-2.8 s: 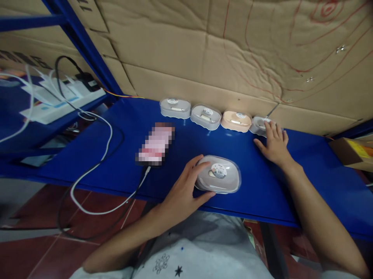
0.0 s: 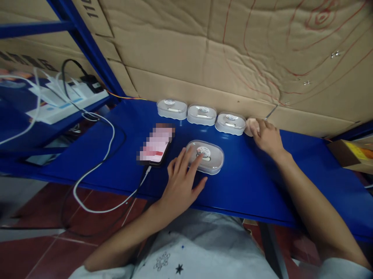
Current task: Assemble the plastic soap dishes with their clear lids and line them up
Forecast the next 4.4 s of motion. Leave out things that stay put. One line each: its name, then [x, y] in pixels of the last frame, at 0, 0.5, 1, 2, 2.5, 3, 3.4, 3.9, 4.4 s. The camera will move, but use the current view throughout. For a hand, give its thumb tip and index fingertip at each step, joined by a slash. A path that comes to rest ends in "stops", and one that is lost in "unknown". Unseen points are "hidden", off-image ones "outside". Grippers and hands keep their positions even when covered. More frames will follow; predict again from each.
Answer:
grey soap dish body: [206, 158] [207, 169] [208, 173] [213, 162] [210, 154] [210, 154] [219, 160] [216, 163] [204, 166]
clear lid with sticker: [205, 154] [207, 164] [221, 143] [222, 140] stops
cream soap dish base: hidden hidden [206, 173] [217, 200] [217, 172] [208, 197] [206, 192] [205, 187] [201, 166]
left hand: [203, 176]/[205, 155] [205, 183]/[196, 148] [208, 190]/[199, 155] [206, 218]/[207, 215] [214, 198]/[207, 154] [198, 216]/[208, 196] [199, 220]/[206, 177] [198, 204]/[198, 162] [192, 166]/[194, 154]
right hand: [250, 126]/[253, 118] [214, 188]/[204, 166] [225, 165]/[215, 156] [220, 178]/[212, 161] [221, 192]/[214, 161] [229, 151]/[225, 138] [221, 175]/[215, 151] [221, 179]/[216, 172] [212, 182]/[201, 176]

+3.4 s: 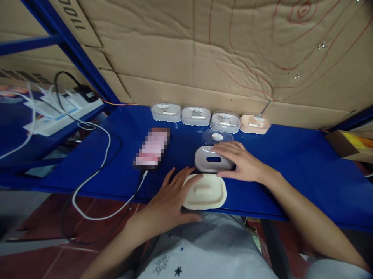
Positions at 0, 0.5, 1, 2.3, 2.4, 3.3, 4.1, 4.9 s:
grey soap dish body: [214, 159] [209, 163] [199, 166] [200, 173] [200, 173] [201, 171] [200, 175] [197, 176]
clear lid with sticker: [217, 138] [217, 138] [217, 138] [201, 168] [202, 167] [203, 164] [201, 170] [200, 172]
cream soap dish base: [203, 191] [202, 187] [197, 166] hidden hidden hidden hidden hidden
left hand: [198, 220]/[203, 177] [196, 204]/[193, 162] [187, 167]/[190, 155] [178, 160]/[192, 156] [177, 160]/[191, 155] [180, 162]/[187, 152] [179, 159]/[189, 154] [189, 169]/[186, 158]
right hand: [218, 174]/[211, 151] [217, 178]/[211, 171] [209, 181]/[198, 176] [211, 192]/[201, 164] [214, 194]/[203, 161] [216, 187]/[206, 161] [218, 189]/[200, 174] [211, 189]/[199, 181]

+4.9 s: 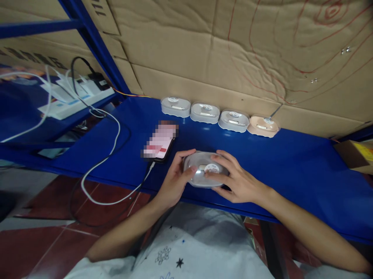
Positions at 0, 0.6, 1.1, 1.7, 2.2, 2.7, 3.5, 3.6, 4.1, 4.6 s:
grey soap dish body: [234, 122] [234, 122] [234, 122] [234, 122] [234, 122] [234, 122] [209, 165] [209, 165] [208, 168] [209, 177]
clear lid with sticker: [234, 118] [234, 118] [234, 118] [234, 118] [234, 118] [234, 118] [209, 160] [209, 161] [209, 163] [202, 134]
grey soap dish body: [206, 171] [205, 168] [207, 167] [215, 163] [246, 147] [272, 142] [247, 141] [244, 141] [237, 121] [237, 121]
clear lid with sticker: [207, 168] [207, 164] [208, 162] [214, 159] [247, 142] [273, 138] [248, 137] [245, 137] [238, 116] [238, 116]
left hand: [198, 164]/[194, 153] [191, 159]/[196, 151] [185, 151]/[195, 148] [203, 174]/[196, 148] [208, 184]/[212, 163] [209, 184]/[215, 170] [203, 178]/[209, 160] [203, 178]/[210, 162] [206, 181]/[197, 148] [200, 194]/[198, 157]
right hand: [215, 186]/[206, 177] [210, 189]/[203, 166] [213, 194]/[207, 156] [219, 182]/[209, 157] [251, 158]/[245, 141] [244, 142]/[249, 120] unknown

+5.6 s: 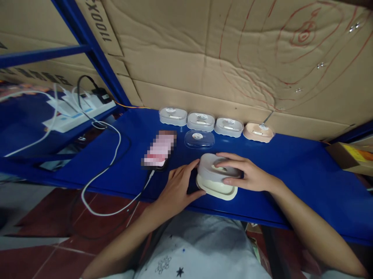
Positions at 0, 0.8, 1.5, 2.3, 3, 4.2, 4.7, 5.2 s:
grey soap dish body: [220, 169] [196, 161] [190, 154] stops
cream soap dish base: [216, 188] [206, 193] [197, 184] [193, 182] [193, 182] [193, 182] [198, 182] [191, 181]
peach soap dish body: [258, 133] [258, 133] [247, 151] [223, 181] [227, 187] [232, 174] [233, 156] [227, 163]
clear lid with sticker: [259, 129] [259, 129] [248, 146] [232, 146] [225, 143] stops
cream soap dish base: hidden hidden hidden hidden [227, 182] [224, 193] [235, 191] [235, 191]
left hand: [206, 191]/[200, 161] [189, 208]/[197, 210] [198, 204]/[208, 192] [198, 185]/[206, 168] [203, 196]/[208, 180] [210, 201]/[202, 167] [217, 205]/[223, 196] [208, 195]/[213, 192]
right hand: [226, 181]/[216, 167] [217, 164]/[208, 151] [245, 158]/[246, 141] [240, 162]/[228, 146] [237, 149]/[232, 139] [246, 185]/[229, 158] [235, 169]/[230, 151] [242, 182]/[236, 170]

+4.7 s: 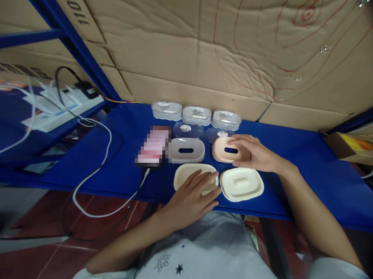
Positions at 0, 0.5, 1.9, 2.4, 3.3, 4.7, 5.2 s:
grey soap dish body: [186, 150] [186, 150] [186, 150] [186, 150] [186, 150] [185, 162] [186, 164]
cream soap dish base: [195, 179] [188, 178] [186, 179] [186, 179] [186, 179] [185, 178] [187, 165]
grey soap dish body: [226, 122] [226, 122] [226, 122] [226, 122] [255, 142] [246, 141] [246, 141]
clear lid with sticker: [226, 117] [226, 117] [226, 117] [226, 117] [256, 137] [248, 137] [248, 137]
peach soap dish body: [231, 150] [226, 157] stops
grey soap dish with clear lid: [167, 111] [167, 111] [167, 111] [186, 113] [202, 116] stops
left hand: [215, 201]/[221, 191] [206, 191]/[211, 188] [215, 204]/[220, 199] [214, 203]/[219, 199] [214, 197]/[215, 192] [181, 190]/[171, 158] [177, 168]/[175, 152]
right hand: [233, 163]/[228, 145] [241, 177]/[233, 164] [221, 120]/[217, 112] [191, 121]/[188, 111] [255, 150]/[257, 129] [200, 172]/[193, 167] [196, 184]/[184, 183]

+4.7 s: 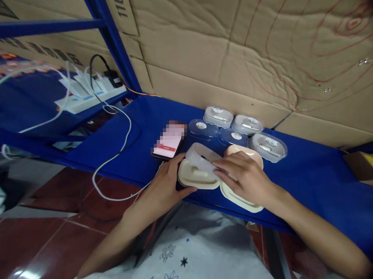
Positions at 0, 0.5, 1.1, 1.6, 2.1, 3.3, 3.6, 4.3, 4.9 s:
grey soap dish body: [203, 160] [203, 162] [206, 166] [203, 162] [202, 160] [200, 137] [180, 110] [194, 110] [194, 110]
clear lid with sticker: [203, 129] [203, 129] [201, 128] [203, 131] [203, 153] [199, 131] [181, 105] [194, 106] [194, 106]
cream soap dish base: [198, 176] [203, 163] [206, 166] [203, 161] hidden hidden hidden hidden hidden
peach soap dish body: [244, 159] [244, 159] [244, 159] [244, 159] [244, 159] [244, 159] [244, 159] [243, 161] [231, 170]
cream soap dish base: [241, 197] [241, 197] [241, 197] [241, 197] [241, 197] [241, 197] [241, 197] [241, 197] [224, 188]
left hand: [192, 187]/[186, 154] [194, 164]/[191, 149] [192, 160]/[194, 156] [189, 156]/[195, 151] [183, 152]/[195, 148] [177, 152]/[190, 141] [186, 158]/[197, 149] [220, 212]/[232, 189] [217, 194]/[216, 184]
right hand: [216, 172]/[209, 166] [209, 184]/[198, 180] [202, 143]/[198, 130] [205, 135]/[201, 129] [206, 169]/[198, 157] [201, 152]/[196, 124] [184, 121]/[180, 100] [231, 151]/[227, 150] [236, 191]/[226, 174]

